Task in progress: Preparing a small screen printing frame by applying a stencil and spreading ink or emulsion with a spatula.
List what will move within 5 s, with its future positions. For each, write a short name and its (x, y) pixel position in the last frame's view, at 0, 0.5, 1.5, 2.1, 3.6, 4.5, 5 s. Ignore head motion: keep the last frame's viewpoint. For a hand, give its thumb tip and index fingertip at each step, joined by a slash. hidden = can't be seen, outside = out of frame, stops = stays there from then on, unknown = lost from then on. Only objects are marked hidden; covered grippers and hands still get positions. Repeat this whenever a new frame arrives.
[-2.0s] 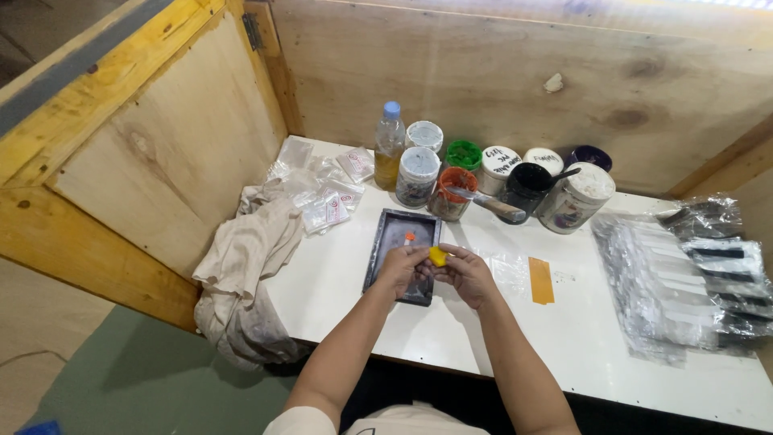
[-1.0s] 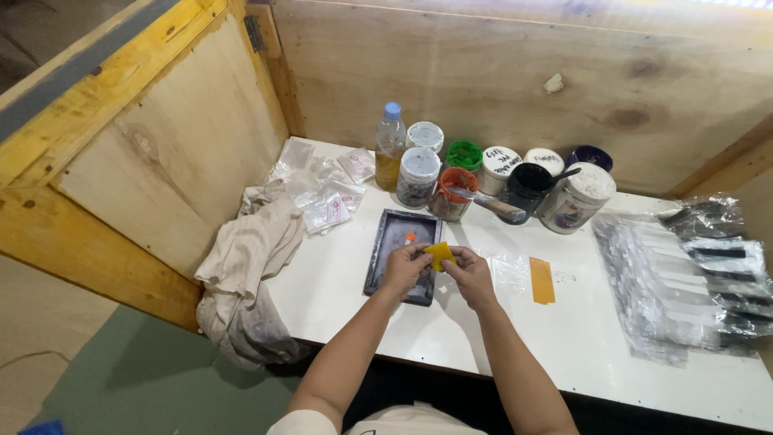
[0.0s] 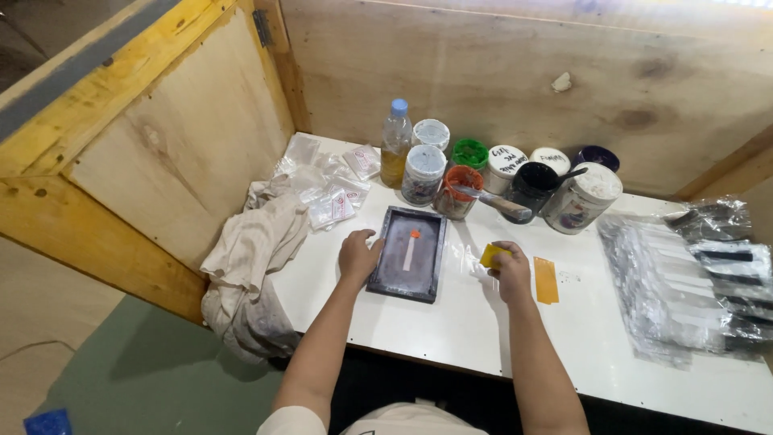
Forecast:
small yellow squeegee: (492, 256) (480, 255) (431, 227) (423, 231) (414, 237) (412, 246) (415, 236)
left hand: (380, 240)/(373, 234) (406, 288)/(391, 238) (406, 296)/(389, 238) (396, 292)/(389, 238) (389, 287)/(383, 235) stops
right hand: (495, 256)/(497, 245) (479, 250)/(487, 237) (430, 233)/(432, 226) (427, 234)/(427, 232) (420, 244)/(418, 239) (418, 252)/(415, 249) (417, 242)/(418, 239)

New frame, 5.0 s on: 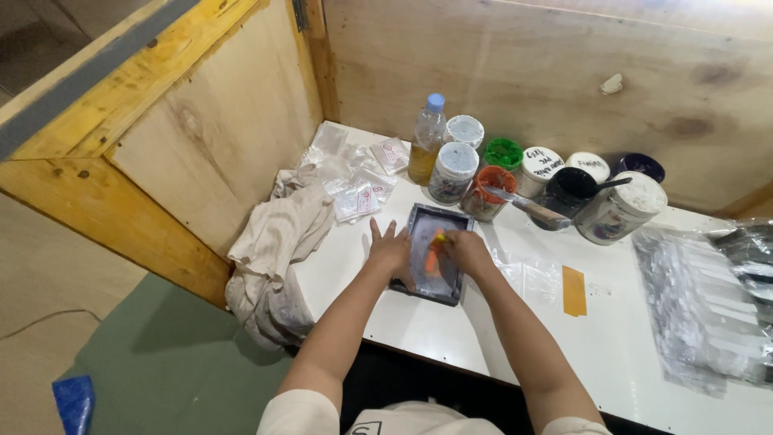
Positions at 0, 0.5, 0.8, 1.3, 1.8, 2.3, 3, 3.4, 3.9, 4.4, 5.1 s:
small yellow squeegee: (441, 239) (434, 268) (445, 223) (433, 262) (438, 231) (436, 232) (427, 274) (430, 261) (442, 223) (436, 235) (429, 272)
left hand: (416, 291)/(410, 238) (417, 291)/(411, 238) (416, 292)/(410, 238) (416, 293)/(411, 238) (417, 292)/(412, 237) (402, 287)/(409, 225) (404, 288)/(409, 225) (408, 298)/(404, 245) (413, 294)/(399, 258) stops
right hand: (443, 246)/(444, 243) (438, 276)/(436, 271) (447, 228)/(446, 223) (435, 271)/(433, 265) (439, 236)/(437, 234) (439, 236)/(436, 235) (432, 282)/(428, 277) (431, 270)/(428, 269) (446, 230)/(444, 226) (441, 242)/(438, 240) (435, 279)/(430, 275)

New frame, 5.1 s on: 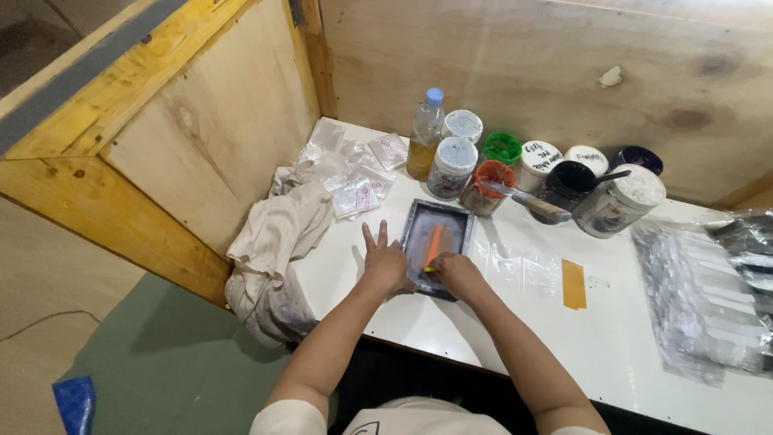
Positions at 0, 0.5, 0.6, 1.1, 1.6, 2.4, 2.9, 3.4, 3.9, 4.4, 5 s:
small yellow squeegee: (429, 268) (427, 262) (428, 260) (443, 225) (443, 217) (430, 262) (441, 217) (436, 230) (431, 259) (430, 259) (442, 219)
left hand: (416, 291)/(397, 256) (401, 262)/(411, 216) (399, 264)/(412, 216) (400, 264)/(410, 217) (400, 263)/(412, 216) (399, 266)/(411, 218) (398, 263)/(410, 221) (395, 279)/(405, 233) (395, 278)/(406, 233) (393, 276)/(406, 230) (400, 261)/(412, 215)
right hand: (435, 275)/(431, 272) (426, 270)/(427, 268) (430, 267)/(428, 267) (445, 228)/(444, 220) (447, 225)/(443, 220) (426, 270)/(429, 265) (444, 223)/(441, 218) (439, 236)/(437, 234) (433, 267)/(433, 264) (432, 268)/(432, 267) (444, 223)/(443, 214)

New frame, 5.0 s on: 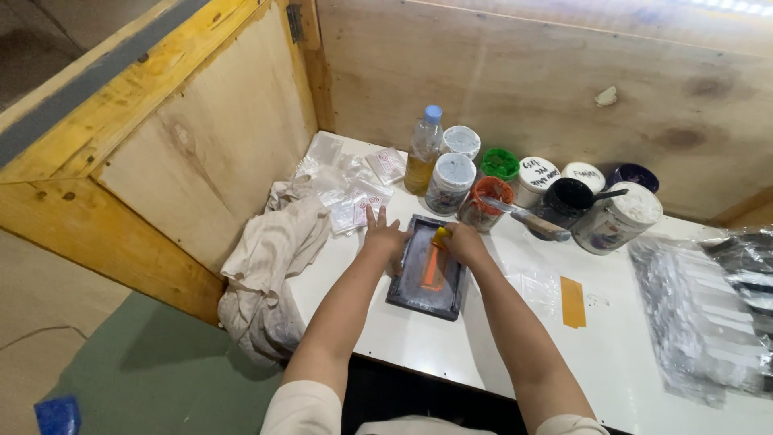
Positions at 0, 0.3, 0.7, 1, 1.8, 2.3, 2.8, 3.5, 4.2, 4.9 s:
small yellow squeegee: (441, 234) (437, 241) (433, 253) (426, 279) (439, 233) (431, 257) (436, 268) (438, 234) (425, 287) (440, 231)
left hand: (400, 278)/(411, 231) (400, 276)/(410, 231) (401, 259)/(415, 231) (422, 240)/(405, 232) (422, 242)/(410, 232) (424, 235)/(409, 231) (402, 276)/(408, 239) (408, 310)/(405, 259) stops
right hand: (443, 238)/(442, 229) (438, 244)/(438, 245) (434, 265)/(434, 259) (424, 289)/(425, 283) (443, 239)/(441, 235) (433, 267)/(431, 261) (434, 277)/(436, 270) (443, 241)/(439, 240) (432, 294)/(430, 293) (445, 238)/(442, 232)

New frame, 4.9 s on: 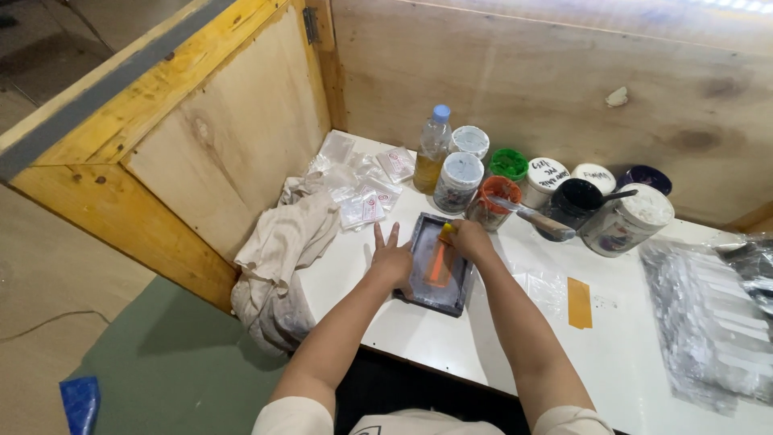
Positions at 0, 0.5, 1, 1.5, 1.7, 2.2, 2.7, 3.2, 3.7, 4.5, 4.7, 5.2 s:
small yellow squeegee: (447, 230) (438, 247) (432, 275) (444, 228) (440, 227) (427, 248) (423, 281) (446, 225) (442, 222) (426, 265) (426, 270) (452, 259)
left hand: (411, 301)/(408, 255) (412, 301)/(408, 254) (412, 302)/(410, 249) (410, 300)/(408, 258) (412, 301)/(409, 257) (411, 300)/(409, 257) (411, 300)/(411, 250) (408, 283)/(415, 230) (397, 290)/(416, 234) (397, 279)/(417, 233) (396, 278)/(416, 234) (409, 284)/(403, 235)
right hand: (452, 236)/(450, 230) (443, 263)/(441, 259) (435, 285)/(433, 280) (452, 233)/(451, 226) (454, 235)/(450, 231) (441, 266)/(441, 259) (440, 287)/(434, 286) (454, 236)/(453, 228) (452, 242)/(450, 241) (436, 286)/(435, 284) (438, 287)/(434, 287) (458, 263)/(456, 252)

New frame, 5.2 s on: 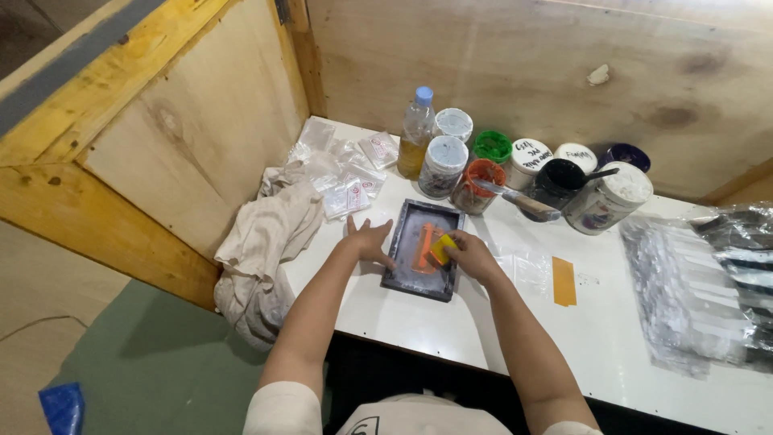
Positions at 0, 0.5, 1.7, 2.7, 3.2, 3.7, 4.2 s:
small yellow squeegee: (442, 249) (424, 278) (423, 304) stops
small black screen printing frame: (424, 250) (424, 248) (427, 248) (427, 247) (377, 228) (391, 239) (459, 263)
left hand: (397, 271)/(390, 222) (407, 244)/(396, 235) (402, 244)/(396, 236) (401, 242)/(396, 235) (351, 226)/(344, 222) (366, 236)/(358, 232) (435, 254)/(428, 245)
right hand: (446, 248)/(443, 237) (429, 276)/(422, 268) (466, 266)/(479, 251) (468, 267)/(480, 252) (475, 264)/(487, 247) (483, 273)/(491, 256) (484, 292)/(495, 278)

